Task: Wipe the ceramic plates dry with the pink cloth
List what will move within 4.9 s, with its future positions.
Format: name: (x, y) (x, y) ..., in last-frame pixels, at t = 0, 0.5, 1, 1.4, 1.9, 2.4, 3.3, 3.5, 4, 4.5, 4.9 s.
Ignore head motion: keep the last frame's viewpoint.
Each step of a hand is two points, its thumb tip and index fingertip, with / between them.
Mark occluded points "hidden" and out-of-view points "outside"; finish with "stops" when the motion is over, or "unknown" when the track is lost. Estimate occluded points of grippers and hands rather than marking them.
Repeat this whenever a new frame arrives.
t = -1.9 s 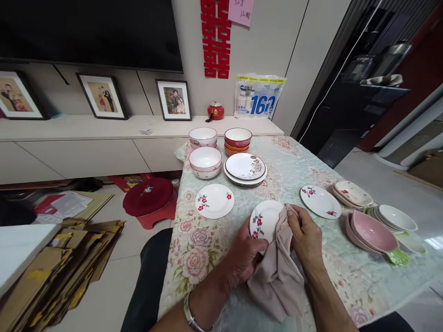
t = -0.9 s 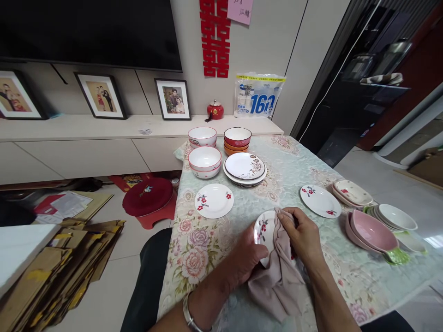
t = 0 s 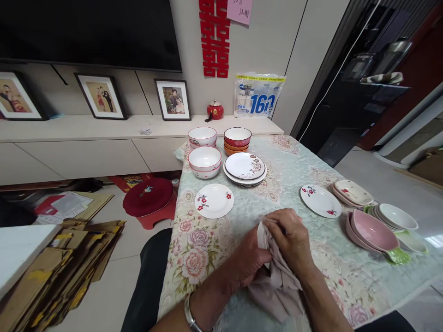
small white plate with red flowers: (263, 240) (262, 238) (264, 231) (261, 222) (261, 223) (265, 222) (246, 206) (254, 215) (251, 212) (257, 215) (262, 215)
pink cloth: (277, 279) (277, 281) (277, 279) (277, 279) (276, 281) (276, 283) (275, 274) (275, 270) (276, 272) (275, 268) (277, 266)
left hand: (277, 264)/(287, 237) (276, 261)/(285, 237) (274, 258)/(280, 224) (262, 247)/(264, 212) (263, 248)/(265, 212) (265, 252)/(272, 217) (249, 228)/(246, 198) (256, 237)/(256, 204) (255, 235)/(254, 205) (260, 236)/(257, 203) (262, 223)/(261, 216)
right hand: (269, 221)/(266, 221) (263, 227)/(259, 228) (271, 221)/(269, 222) (271, 219)/(271, 220) (265, 225)/(264, 227) (262, 227)/(260, 231) (253, 215)/(253, 218) (263, 204)/(263, 205) (256, 212)/(256, 213) (271, 199)/(268, 200) (279, 195)/(275, 197)

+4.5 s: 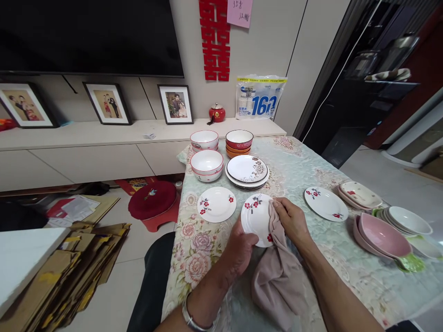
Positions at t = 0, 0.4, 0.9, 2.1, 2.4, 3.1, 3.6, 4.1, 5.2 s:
small white plate with red flowers: (260, 219) (265, 219) (266, 226) (257, 220) (259, 222) (263, 236) (265, 230) (265, 240) (266, 244)
pink cloth: (279, 275) (280, 273) (278, 277) (281, 257) (282, 254) (275, 259) (281, 262) (275, 264) (276, 266)
left hand: (263, 241)/(259, 207) (264, 227)/(264, 220) (250, 231)/(260, 214) (257, 222)/(250, 207) (260, 223)/(253, 210) (270, 230)/(267, 217) (268, 230)/(263, 212) (273, 232)/(270, 215) (277, 237)/(271, 219)
right hand: (274, 203)/(271, 203) (282, 198)/(278, 201) (271, 212)/(266, 202) (285, 202)/(286, 192) (284, 203)/(284, 192) (258, 226)/(250, 225) (273, 205)/(274, 210) (260, 220)/(256, 220) (257, 222)/(254, 225)

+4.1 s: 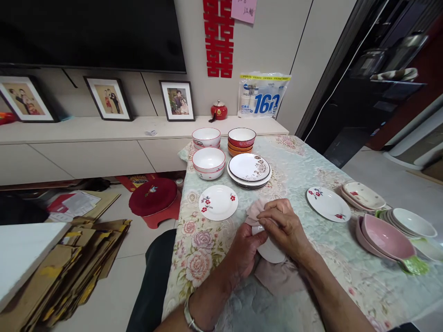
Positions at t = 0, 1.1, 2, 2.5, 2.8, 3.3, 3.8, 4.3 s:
small white plate with red flowers: (268, 240) (269, 244) (272, 237) (266, 225) (267, 241) (271, 239) (271, 242) (266, 225)
pink cloth: (278, 264) (279, 266) (287, 265) (287, 263) (281, 269) (288, 269) (288, 268) (289, 264)
left hand: (277, 232)/(273, 215) (280, 237)/(274, 218) (276, 237)/(272, 217) (269, 232)/(261, 207) (278, 242)/(273, 215) (279, 243)/(274, 215) (279, 245)/(276, 221) (272, 233)/(265, 208)
right hand: (263, 219)/(259, 219) (260, 221)/(257, 224) (274, 210)/(274, 214) (276, 205)/(275, 208) (265, 216)/(260, 215) (274, 210)/(273, 213) (270, 213)/(269, 214) (280, 204)/(280, 208)

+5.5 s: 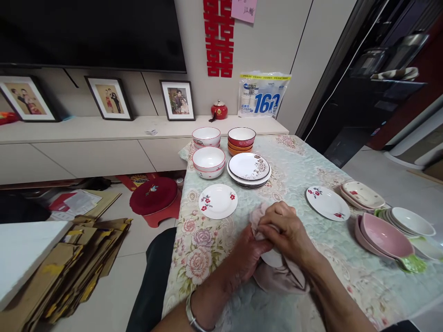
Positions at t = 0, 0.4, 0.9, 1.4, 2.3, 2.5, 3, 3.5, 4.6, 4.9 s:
small white plate with red flowers: (270, 245) (273, 237) (268, 223) (271, 245) (268, 232) (264, 223) (267, 241) (268, 246) (271, 241) (268, 225)
pink cloth: (281, 269) (291, 265) (289, 262) (281, 269) (289, 263) (289, 261) (280, 271) (281, 270) (292, 268) (291, 266)
left hand: (281, 245)/(280, 223) (278, 245)/(275, 216) (272, 228)/(267, 208) (281, 239)/(277, 228) (270, 229)/(269, 215) (271, 231)/(264, 209) (280, 247)/(279, 234) (281, 250)/(277, 232) (276, 247)/(275, 221) (272, 233)/(265, 210)
right hand: (260, 224)/(260, 228) (277, 209)/(278, 213) (280, 204)/(281, 207) (262, 223)/(257, 221) (277, 211)/(278, 213) (279, 205)/(279, 210) (258, 228)/(254, 227) (265, 222)/(260, 221) (275, 214)/(274, 216) (282, 206)/(280, 207)

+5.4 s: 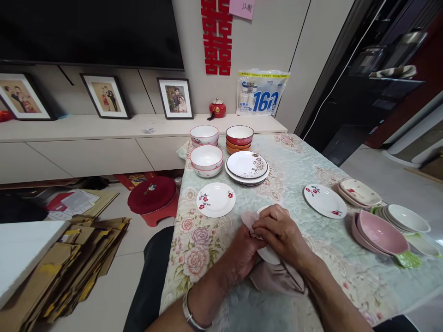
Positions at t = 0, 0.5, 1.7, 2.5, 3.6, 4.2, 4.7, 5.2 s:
small white plate with red flowers: (267, 243) (266, 227) (262, 226) (263, 225) (265, 229) (268, 246) (267, 229) (269, 245)
pink cloth: (279, 269) (290, 265) (280, 268) (280, 267) (282, 268) (277, 272) (290, 268) (281, 274)
left hand: (278, 240)/(273, 224) (268, 231)/(265, 213) (273, 235)/(267, 214) (274, 242)/(270, 215) (278, 246)/(274, 218) (280, 242)/(273, 231) (271, 229)/(266, 212) (280, 247)/(276, 229)
right hand: (259, 226)/(254, 229) (280, 207)/(278, 209) (268, 217)/(267, 218) (270, 214)/(268, 215) (273, 212)/(271, 214) (262, 223)/(255, 226) (280, 208)/(278, 211) (266, 219)/(262, 224)

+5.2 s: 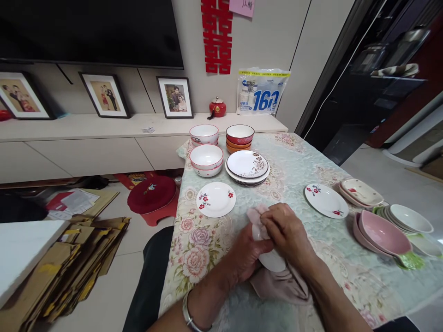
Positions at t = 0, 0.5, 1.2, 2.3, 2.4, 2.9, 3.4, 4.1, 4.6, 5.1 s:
small white plate with red flowers: (269, 245) (271, 240) (270, 250) (270, 249) (269, 249) (268, 227) (272, 247) (271, 251) (269, 245) (261, 224)
pink cloth: (282, 275) (291, 271) (282, 280) (280, 279) (280, 279) (292, 274) (283, 279) (281, 281) (281, 280) (285, 277)
left hand: (281, 248)/(277, 229) (279, 250)/(278, 224) (282, 255)/(278, 236) (283, 251)/(277, 231) (282, 251)/(278, 234) (273, 235)/(267, 211) (283, 257)/(280, 234) (282, 256)/(278, 241) (278, 254)/(277, 236) (258, 218)/(261, 207)
right hand: (267, 219)/(262, 224) (276, 210)/(275, 215) (264, 222)/(260, 227) (263, 224)/(259, 228) (259, 227)/(255, 231) (284, 205)/(285, 210) (266, 221)/(264, 225) (259, 230)/(254, 234) (263, 226)/(257, 230) (269, 219)/(269, 224)

